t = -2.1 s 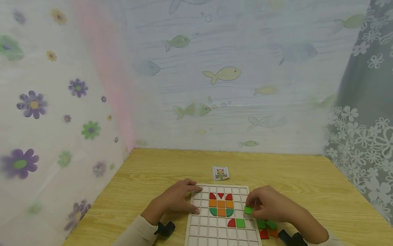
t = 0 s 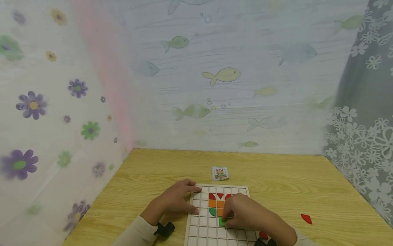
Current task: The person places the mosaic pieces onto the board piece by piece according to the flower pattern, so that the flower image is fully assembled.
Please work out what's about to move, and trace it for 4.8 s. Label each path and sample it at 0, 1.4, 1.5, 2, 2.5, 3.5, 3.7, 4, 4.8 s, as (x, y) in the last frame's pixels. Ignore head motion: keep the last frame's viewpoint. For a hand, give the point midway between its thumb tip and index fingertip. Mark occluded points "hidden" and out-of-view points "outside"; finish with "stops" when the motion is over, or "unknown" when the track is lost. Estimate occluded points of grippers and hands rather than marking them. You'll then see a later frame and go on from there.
red quarter-circle tile: (263, 235) (263, 235) (263, 235) (263, 235) (263, 235) (262, 226) (263, 225) (263, 224) (252, 216)
right hand: (221, 225) (224, 222) (228, 221) (240, 221) (254, 228) (261, 227) (261, 226) (260, 224) (248, 216)

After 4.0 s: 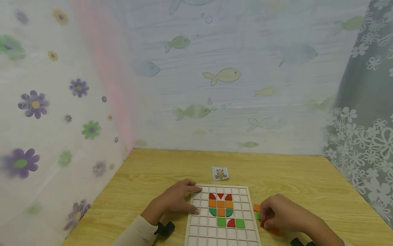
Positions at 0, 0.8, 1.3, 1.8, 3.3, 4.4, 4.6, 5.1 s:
red quarter-circle tile: (263, 223) (252, 216) (244, 213) (232, 213) (213, 218) stops
right hand: (260, 224) (248, 216) (241, 214) (230, 214) (210, 220) stops

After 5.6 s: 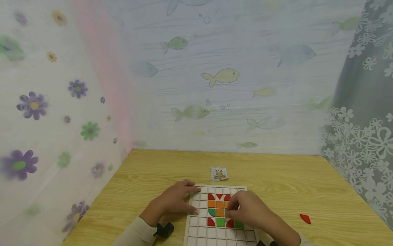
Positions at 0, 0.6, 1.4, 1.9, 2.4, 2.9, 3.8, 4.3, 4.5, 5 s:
light green square tile: hidden hidden (259, 216) (260, 216) (261, 217) (259, 214) (236, 212) (221, 214) (217, 214) (210, 218)
right hand: (223, 215) (245, 211) (255, 217) (257, 218) (259, 218) (257, 215) (233, 214) (219, 216) (214, 216) (205, 221)

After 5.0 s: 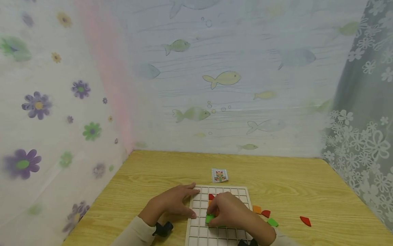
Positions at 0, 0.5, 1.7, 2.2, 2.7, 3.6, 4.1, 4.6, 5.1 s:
right hand: (205, 221) (201, 222) (200, 223) (200, 222) (211, 217) (237, 210) (251, 209) (259, 208) (261, 210)

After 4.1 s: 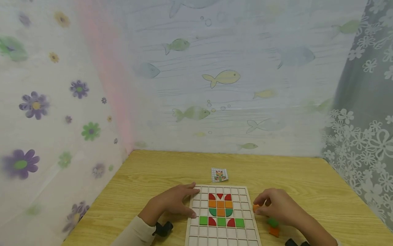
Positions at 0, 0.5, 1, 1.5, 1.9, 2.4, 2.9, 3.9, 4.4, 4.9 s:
red quarter-circle tile: (266, 213) (266, 213) (265, 213) (266, 210) (267, 206) (262, 208) (259, 214) (247, 226) (243, 232) (242, 234)
right hand: (252, 209) (260, 208) (261, 210) (264, 211) (261, 207) (258, 207) (254, 211) (245, 223) (242, 229) (241, 231)

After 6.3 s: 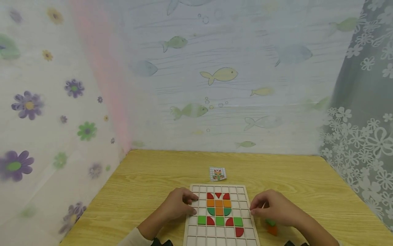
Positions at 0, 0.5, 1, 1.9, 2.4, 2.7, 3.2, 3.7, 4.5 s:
orange square tile: (255, 208) (255, 208) (255, 208) (255, 208) (256, 208) (257, 207) (252, 209) (245, 214) (235, 226)
right hand: (248, 211) (258, 205) (263, 212) (254, 210) (256, 210) (257, 209) (253, 211) (246, 216) (234, 228)

